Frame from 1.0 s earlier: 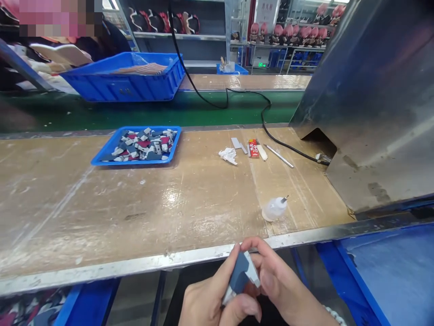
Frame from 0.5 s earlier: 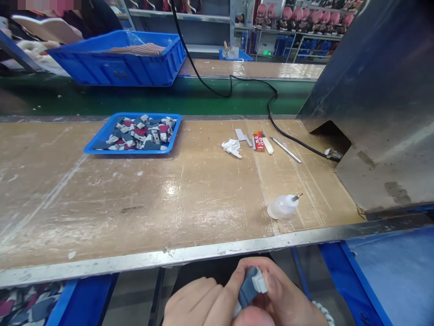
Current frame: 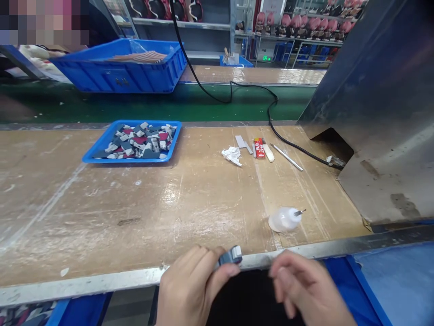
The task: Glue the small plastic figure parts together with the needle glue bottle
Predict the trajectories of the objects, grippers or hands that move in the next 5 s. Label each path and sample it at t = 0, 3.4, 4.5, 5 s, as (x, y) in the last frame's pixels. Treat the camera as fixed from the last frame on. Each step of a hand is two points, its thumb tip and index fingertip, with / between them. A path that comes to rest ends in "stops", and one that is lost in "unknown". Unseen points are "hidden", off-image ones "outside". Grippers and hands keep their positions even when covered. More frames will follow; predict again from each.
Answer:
translucent needle glue bottle: (285, 219) (299, 234) (293, 225) (291, 243)
blue-gray and white plastic figure part: (230, 257) (239, 240) (241, 232) (240, 232)
left hand: (233, 266)/(227, 259) (231, 247)/(237, 238) (233, 236)/(240, 237) (231, 234)/(239, 239)
right hand: (274, 266)/(267, 278) (312, 249)/(298, 233) (289, 246)/(289, 227) (278, 264)/(284, 237)

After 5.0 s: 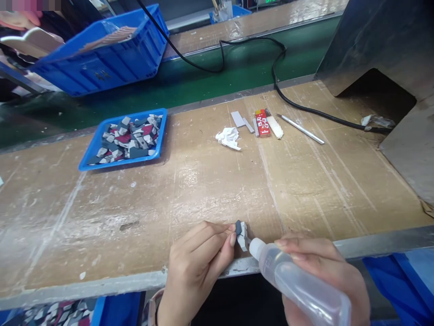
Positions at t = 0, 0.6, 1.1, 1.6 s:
translucent needle glue bottle: (302, 285) (329, 230) (308, 202) (315, 239)
blue-gray and white plastic figure part: (241, 235) (239, 238) (235, 264) outside
left hand: (230, 238)/(239, 245) (231, 244)/(240, 244) (228, 278)/(232, 252) unknown
right hand: (287, 291)/(294, 259) (318, 237)/(337, 222) (292, 211)/(315, 181) unknown

